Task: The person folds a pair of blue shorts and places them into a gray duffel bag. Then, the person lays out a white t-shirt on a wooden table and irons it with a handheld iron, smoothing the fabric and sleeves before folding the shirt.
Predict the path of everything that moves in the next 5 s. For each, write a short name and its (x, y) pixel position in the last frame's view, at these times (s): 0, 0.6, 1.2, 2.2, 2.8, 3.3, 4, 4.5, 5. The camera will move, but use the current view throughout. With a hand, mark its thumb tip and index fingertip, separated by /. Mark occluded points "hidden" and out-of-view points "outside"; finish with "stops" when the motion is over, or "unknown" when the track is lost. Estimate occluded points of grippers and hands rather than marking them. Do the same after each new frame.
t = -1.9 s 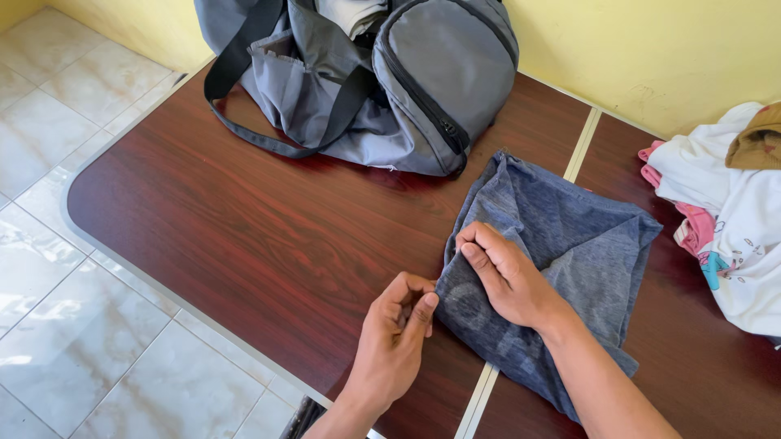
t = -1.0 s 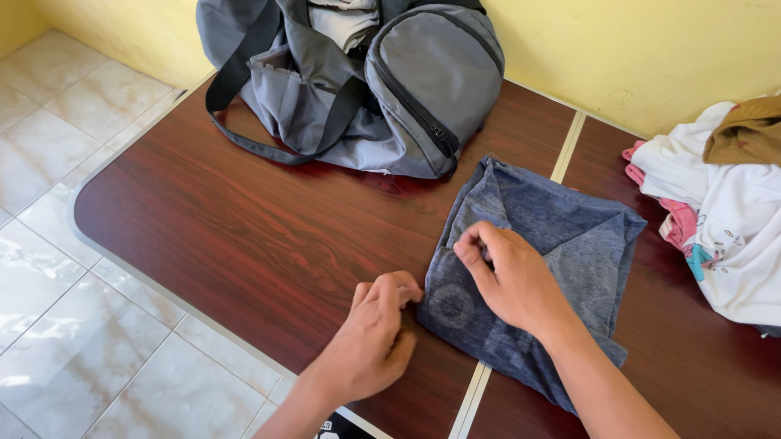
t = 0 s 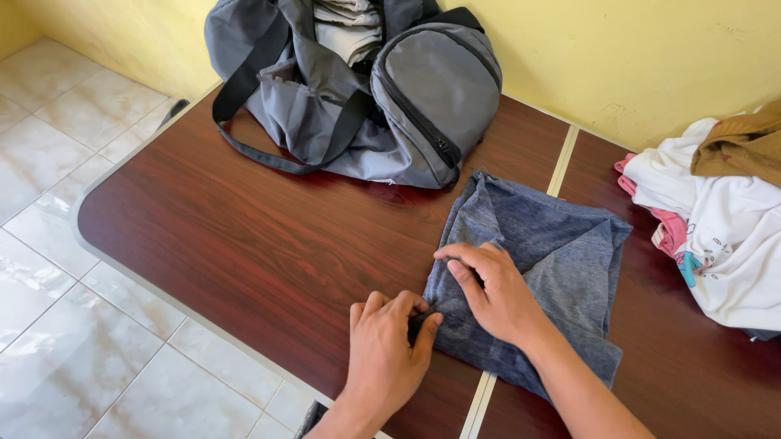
blue heathered garment (shorts): (532, 278) (527, 276) (532, 277) (544, 281) (549, 260) (528, 261) (532, 252) stops
left hand: (438, 316)/(422, 312) (425, 319)/(423, 317) (503, 355)/(524, 289) (442, 288)/(470, 277) (458, 254)/(457, 224) (441, 257)/(429, 231) (569, 334)/(593, 269) (562, 312)/(584, 252) (553, 317)/(580, 262)
right hand: (450, 265)/(442, 257) (441, 277)/(442, 279) (543, 318)/(539, 278) (634, 364)/(608, 335) (661, 324)/(630, 307) (638, 319)/(627, 321) (605, 293)/(610, 301) (591, 327)/(620, 333) (611, 344)/(624, 338)

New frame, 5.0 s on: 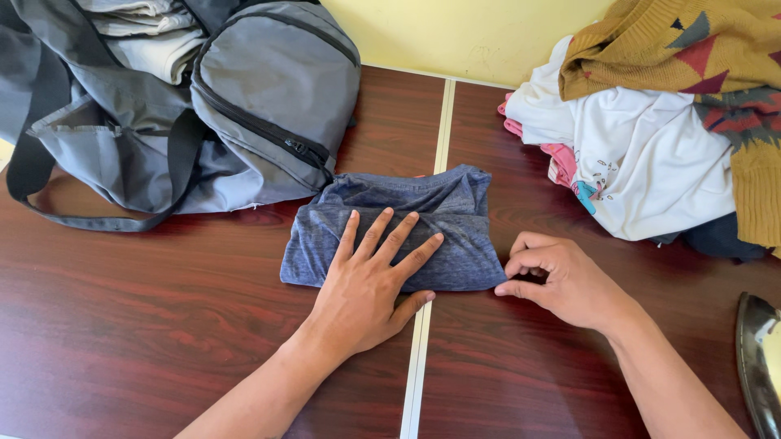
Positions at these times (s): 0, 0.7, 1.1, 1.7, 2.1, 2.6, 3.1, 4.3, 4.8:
blue heathered garment (shorts): (397, 232) (400, 242) (404, 252) (390, 255) stops
left hand: (432, 296)/(439, 234) (487, 359)/(490, 278) (489, 373)/(496, 292) (405, 354)/(392, 295) (291, 314)/(280, 313) (290, 304)/(280, 308) (272, 295)/(266, 294) (270, 306)/(269, 301) (276, 312)/(265, 313)
right hand: (500, 295)/(510, 284) (501, 228)/(508, 240) (500, 228)/(511, 240) (442, 281)/(446, 218) (345, 274)/(352, 213) (331, 280)/(336, 217) (324, 293)/(333, 217) (288, 222)/(304, 220) (293, 208)/(308, 214)

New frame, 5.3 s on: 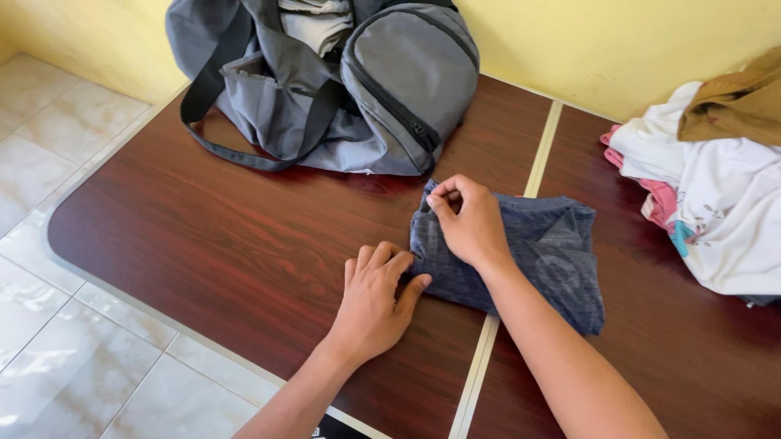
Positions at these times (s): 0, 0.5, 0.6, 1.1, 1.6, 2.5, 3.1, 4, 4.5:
blue heathered garment (shorts): (515, 256) (497, 259) (500, 260) (516, 258) (517, 275) (519, 266) (530, 261) (528, 227) (532, 223)
left hand: (425, 279)/(412, 265) (437, 283)/(441, 214) (452, 300)/(455, 222) (448, 290)/(480, 259) (461, 301)/(446, 290) (498, 335)/(520, 276) (450, 278)/(474, 250) (522, 238)/(542, 199) (524, 251)/(569, 192)
right hand: (430, 195)/(436, 196) (532, 293)/(539, 244) (532, 319)/(541, 253) (569, 344)/(581, 298) (586, 327)/(581, 327) (538, 343)/(561, 268) (606, 337)/(605, 308) (566, 226)/(583, 190) (569, 269)/(590, 201)

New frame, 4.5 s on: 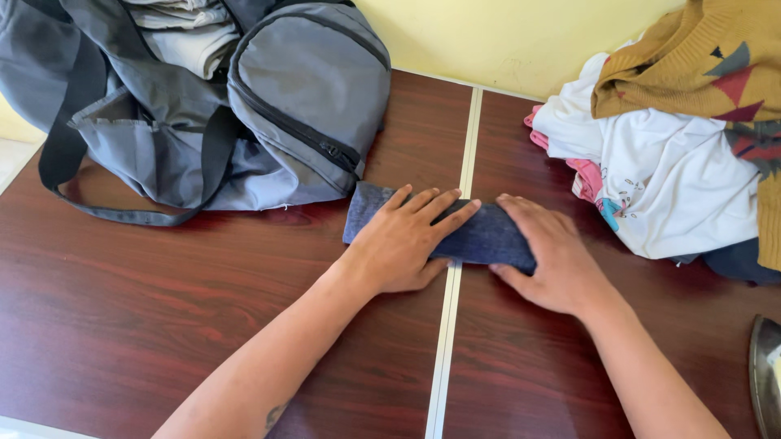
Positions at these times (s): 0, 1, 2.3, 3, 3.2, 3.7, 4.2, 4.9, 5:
blue heathered garment (shorts): (451, 232) (456, 264) (425, 244) (433, 238) (432, 239) (437, 245) (437, 240) (454, 240) (456, 242)
left hand: (449, 263)/(478, 199) (474, 320)/(507, 264) (352, 240)/(340, 248) (359, 275)/(345, 269) (354, 283)/(337, 282) (348, 288)/(328, 284) (384, 255)/(364, 192) (430, 271)/(431, 261) (456, 242)/(460, 215)
right hand: (496, 270)/(502, 200) (540, 277)/(549, 259) (412, 226)/(424, 221) (327, 227)/(343, 218) (326, 233)/(349, 221) (320, 221)/(349, 213) (533, 208)/(538, 210) (521, 254)/(525, 225) (518, 259)/(526, 222)

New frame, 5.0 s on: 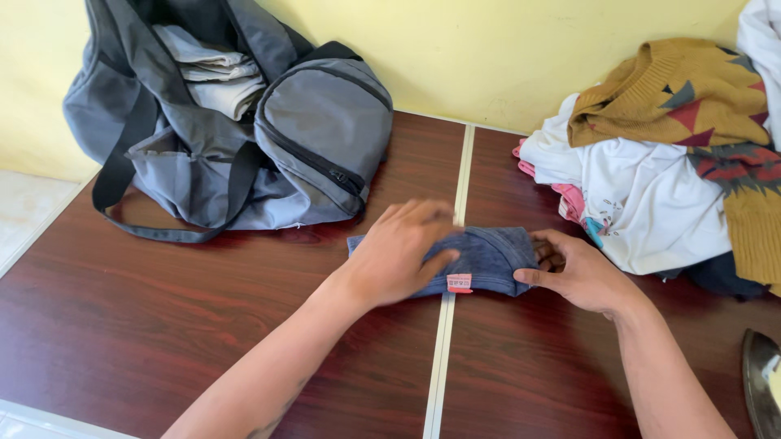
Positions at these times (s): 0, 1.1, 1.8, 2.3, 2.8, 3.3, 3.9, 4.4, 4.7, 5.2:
blue heathered garment (shorts): (454, 260) (405, 208) (297, 168) (289, 168) (204, 142) (184, 156) (174, 141) (188, 135) (221, 135) (221, 135)
gray duffel bag: (229, 127) (229, 127) (230, 148) (249, 164) (262, 174) (279, 178) (278, 172) (289, 173) (288, 168) (251, 155)
left hand: (452, 258)/(456, 233) (409, 172)/(385, 145) (241, 244)/(233, 206) (143, 161)/(129, 167) (96, 157)/(88, 172) (90, 186)/(69, 147) (195, 187)/(194, 186) (199, 181)/(194, 186) (215, 179)/(207, 153) (301, 181)/(276, 136)
right hand: (514, 276)/(523, 242) (424, 210)/(413, 201) (277, 124)/(272, 137) (249, 146)/(262, 146) (161, 121)/(175, 112) (139, 123)/(139, 113) (211, 165)/(176, 141) (219, 182)/(184, 147) (242, 177)/(237, 149) (330, 200)/(331, 155)

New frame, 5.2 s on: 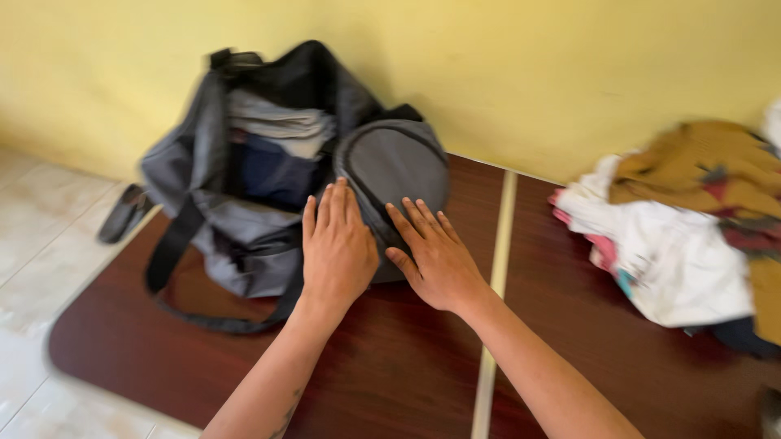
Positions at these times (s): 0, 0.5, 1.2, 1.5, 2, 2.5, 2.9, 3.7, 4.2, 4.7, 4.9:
gray duffel bag: (293, 177) (319, 177) stops
white t-shirt: hidden outside outside outside outside (578, 333) (538, 338) (533, 437) (547, 367) (529, 377) (538, 379)
left hand: (364, 229)/(345, 183) (597, 316)/(608, 272) (779, 306)/outside (767, 304)/outside (680, 169)/(708, 176) (493, 209)/(501, 200) (506, 319)/(512, 276) (442, 287)/(442, 267) (500, 390)/(521, 333) (450, 427)/(482, 350) (424, 384)/(455, 316)
right hand: (390, 251)/(395, 206) (626, 293)/(653, 260) outside outside outside outside (610, 342)/(616, 331) (565, 393)/(563, 368) (588, 366)/(599, 333) (629, 362)/(684, 355) (650, 404)/(682, 421)

